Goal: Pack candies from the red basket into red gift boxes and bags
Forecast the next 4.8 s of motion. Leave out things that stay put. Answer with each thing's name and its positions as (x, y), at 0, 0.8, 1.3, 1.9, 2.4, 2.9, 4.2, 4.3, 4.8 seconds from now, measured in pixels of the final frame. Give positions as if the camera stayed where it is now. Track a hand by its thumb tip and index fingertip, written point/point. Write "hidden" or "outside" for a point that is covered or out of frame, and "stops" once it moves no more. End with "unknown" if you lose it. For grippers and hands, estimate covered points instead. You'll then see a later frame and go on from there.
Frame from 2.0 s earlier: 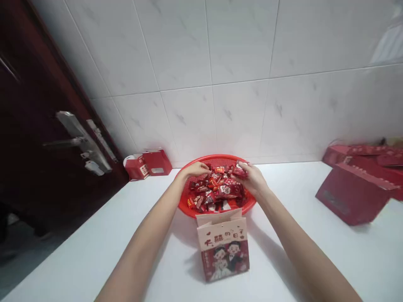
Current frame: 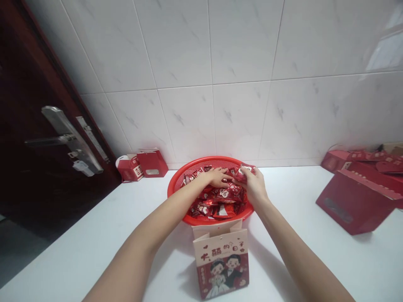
left hand: (227, 186)/(230, 180) (224, 198)/(224, 191) (199, 185)/(203, 182) (211, 179)/(209, 175) (215, 181)/(218, 178) (226, 192)/(231, 191) (236, 165)/(236, 165) (237, 164)/(237, 165) (231, 160)/(231, 159)
right hand: (239, 165)/(246, 168) (241, 165)/(246, 168) (241, 165)/(246, 167) (242, 165)/(246, 166) (242, 164)/(246, 166) (241, 165)/(245, 167) (237, 163)/(238, 163) (236, 164)/(238, 163) (241, 161)/(241, 160)

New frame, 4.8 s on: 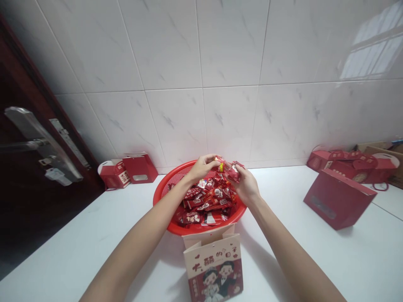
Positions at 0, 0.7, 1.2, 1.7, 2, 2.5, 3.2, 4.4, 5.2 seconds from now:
bride-and-groom gift bag: (213, 266) (213, 266) (213, 266) (213, 266) (213, 266) (213, 266) (213, 266) (213, 266) (223, 265)
handful of red wrapped candies: (230, 171) (221, 169) (223, 171) (217, 175) (214, 177) (217, 176) (215, 178) (233, 176) (233, 193)
left hand: (223, 163)/(223, 162) (218, 160)/(218, 156) (203, 165)/(201, 161) (205, 168)/(204, 164) (210, 170)/(209, 166) (213, 173)/(209, 163) (213, 174)/(209, 165) (199, 232)/(204, 238) (207, 262)/(214, 248)
right hand: (232, 164)/(233, 163) (226, 163)/(222, 156) (229, 159)/(223, 160) (220, 170)/(220, 172) (214, 173)/(216, 175) (219, 168)/(221, 164) (217, 171)/(216, 173) (225, 164)/(230, 169) (216, 197)/(225, 189)

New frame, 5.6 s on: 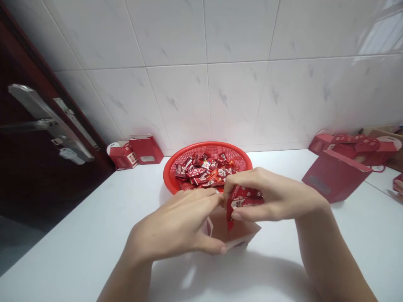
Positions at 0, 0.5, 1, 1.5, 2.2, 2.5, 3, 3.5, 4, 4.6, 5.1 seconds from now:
bride-and-groom gift bag: (229, 230) (226, 241) (226, 235) (226, 234) (226, 233) (227, 231) (230, 238) (228, 221) (219, 200) (219, 195) (219, 198)
handful of red wrapped candies: (242, 203) (234, 232) (228, 225) (228, 228) (226, 230) (225, 223) (228, 232) hidden hidden hidden hidden
left hand: (228, 247)/(216, 225) (227, 258)/(221, 242) (223, 250)/(218, 237) (224, 248)/(220, 233) (224, 245)/(219, 230) (223, 240)/(218, 221) (228, 255)/(221, 235) (218, 217)/(222, 218) (202, 171)/(209, 160) (204, 165)/(206, 145) (204, 167)/(207, 156)
right hand: (236, 216)/(235, 211) (238, 238)/(232, 244) (225, 227)/(228, 226) (239, 226)/(230, 239) (233, 221)/(228, 233) (226, 217)/(229, 222) (240, 219)/(235, 228) (242, 210)/(236, 194) (232, 187)/(220, 151) (232, 162)/(220, 152) (236, 154)/(222, 153)

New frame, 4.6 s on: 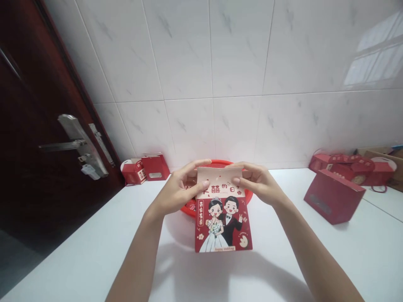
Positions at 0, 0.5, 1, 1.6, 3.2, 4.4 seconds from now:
bride-and-groom gift bag: (222, 210) (222, 213) (224, 213) (232, 208) (356, 205) (356, 205)
left hand: (210, 182)/(212, 165) (210, 184)/(212, 175) (210, 180)/(214, 176) (216, 180)/(215, 186) (232, 198)/(234, 200) (230, 201)/(235, 201)
right hand: (233, 180)/(223, 171) (236, 173)/(225, 172) (234, 178)/(228, 178) (240, 176)/(236, 180) (273, 203)/(270, 193) (305, 202)/(303, 197)

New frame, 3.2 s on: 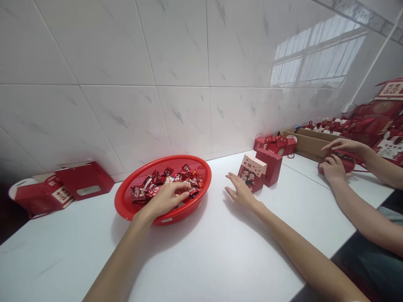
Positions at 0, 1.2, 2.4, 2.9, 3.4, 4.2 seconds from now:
plain red gift bag: (86, 181) (86, 181) (83, 186) (35, 192) (183, 258) (184, 260)
left hand: (191, 191)/(194, 192) (190, 195)/(195, 193) (85, 181)/(89, 173) outside/(8, 167) (184, 243)/(196, 236) (166, 213)/(169, 209)
right hand: (229, 185)/(226, 177) (252, 178)/(251, 175) unknown

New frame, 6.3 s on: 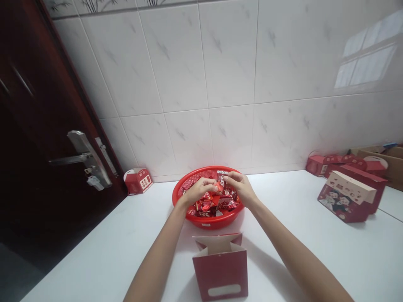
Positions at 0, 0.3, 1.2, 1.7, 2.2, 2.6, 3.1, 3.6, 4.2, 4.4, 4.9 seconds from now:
red and white candy packet: (223, 178) (224, 175) (228, 174) (233, 176) (230, 176) (230, 177) (225, 178) (226, 183) (228, 183) (226, 181) (225, 184)
small orange-red candy: (216, 186) (209, 179) (217, 197) (201, 181) (199, 181) (197, 181) (199, 182) (197, 179) (207, 181) (203, 182) (203, 184)
white double-happiness packet: hidden hidden (215, 189) (215, 183) (214, 178) (214, 182) (210, 183) (211, 191) (214, 190) (213, 186) (213, 182)
left hand: (219, 189)/(213, 193) (217, 178)/(211, 183) (222, 199)/(222, 198) (212, 178)/(203, 186) (211, 176)/(208, 184) (196, 176)/(203, 174) (216, 183)/(212, 179) (198, 176)/(202, 174) (217, 183)/(215, 178) (215, 179)/(210, 179) (217, 180)/(215, 181)
right hand: (222, 175)/(225, 181) (222, 171)/(225, 176) (225, 173)/(228, 177) (230, 172)/(232, 175) (219, 179)/(224, 176) (220, 181)/(224, 178) (216, 182)/(220, 178) (218, 190)/(222, 189) (223, 181)/(227, 180) (224, 178)/(228, 179) (214, 181)/(219, 182)

